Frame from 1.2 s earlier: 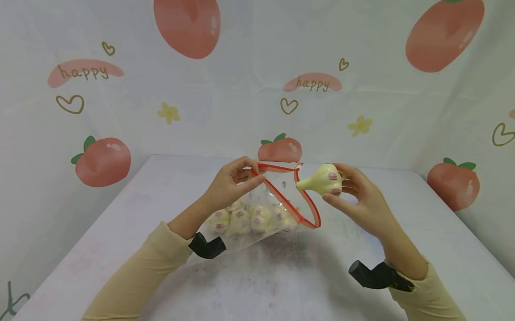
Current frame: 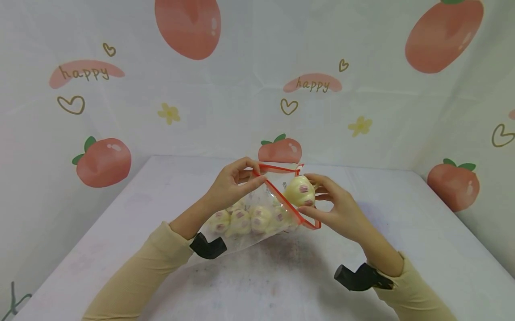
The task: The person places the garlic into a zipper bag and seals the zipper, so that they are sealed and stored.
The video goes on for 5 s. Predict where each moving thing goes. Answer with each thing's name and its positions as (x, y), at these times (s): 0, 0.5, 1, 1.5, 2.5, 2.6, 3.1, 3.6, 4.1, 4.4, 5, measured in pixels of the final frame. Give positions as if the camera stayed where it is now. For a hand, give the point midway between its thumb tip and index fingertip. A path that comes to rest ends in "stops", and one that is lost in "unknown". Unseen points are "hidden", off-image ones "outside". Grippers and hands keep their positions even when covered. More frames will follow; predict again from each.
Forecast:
garlic bulb: (300, 192) (296, 192) (290, 192) (286, 193) (283, 192) (281, 192) (273, 198) stops
left hand: (260, 180) (260, 180) (261, 180) (263, 178) (266, 178) (266, 177) (265, 178) (265, 180) (269, 185) (278, 191) (318, 251)
right hand: (300, 195) (297, 195) (292, 197) (286, 197) (282, 197) (282, 198) (294, 198) (307, 183) (302, 187) stops

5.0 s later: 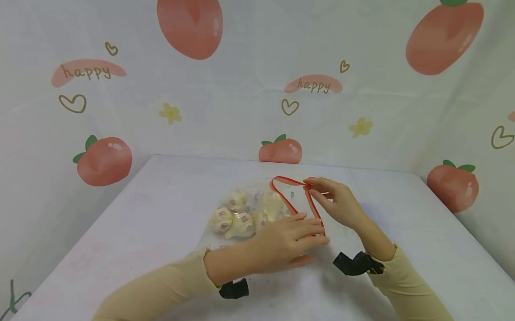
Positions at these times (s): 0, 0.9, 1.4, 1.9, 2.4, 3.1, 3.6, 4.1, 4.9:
garlic bulb: (272, 202) (275, 196) (277, 194) (279, 196) stops
clear bag with red zipper, containing garlic: (259, 215) (262, 206) (262, 201) (263, 201) (263, 203) stops
left hand: (319, 251) (284, 241) (264, 230) (254, 238) (248, 246) (242, 250) (241, 247) (241, 249) (253, 252)
right hand: (306, 188) (317, 193) (319, 201) (322, 205) (321, 210) (317, 219) (316, 223) (316, 220) (321, 206)

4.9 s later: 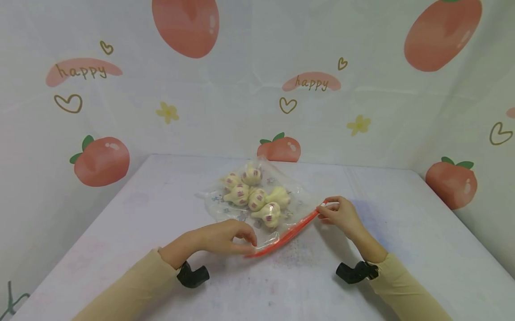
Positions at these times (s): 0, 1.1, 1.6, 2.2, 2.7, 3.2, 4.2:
left hand: (252, 252) (309, 195) (317, 195) (315, 200) (314, 200) (313, 197) (313, 195)

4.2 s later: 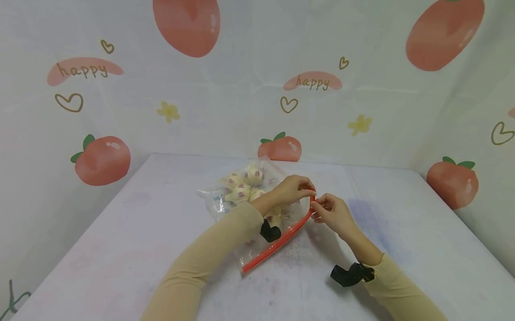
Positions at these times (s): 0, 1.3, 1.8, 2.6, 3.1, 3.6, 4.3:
left hand: (314, 195) (312, 190) (311, 188) (310, 185) (309, 182) (307, 179) (306, 176)
right hand: (311, 206) (306, 215) (303, 217) (299, 224) (296, 229) (292, 234) (287, 240)

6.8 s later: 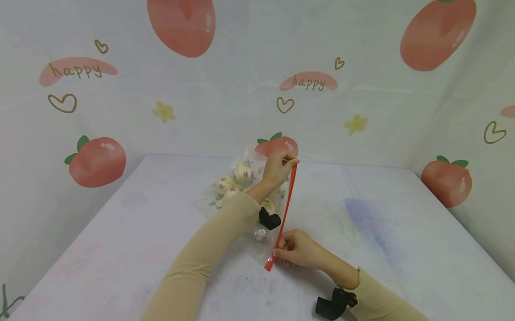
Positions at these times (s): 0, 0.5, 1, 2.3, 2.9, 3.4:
clear bag with red zipper, containing garlic: (253, 200) (252, 200) (253, 201) (259, 207) (266, 211) (267, 212)
left hand: (297, 162) (294, 157) (296, 161) (214, 186) (220, 208) (219, 207)
right hand: (275, 259) (271, 267) (274, 246) (304, 216) (314, 210) (316, 213)

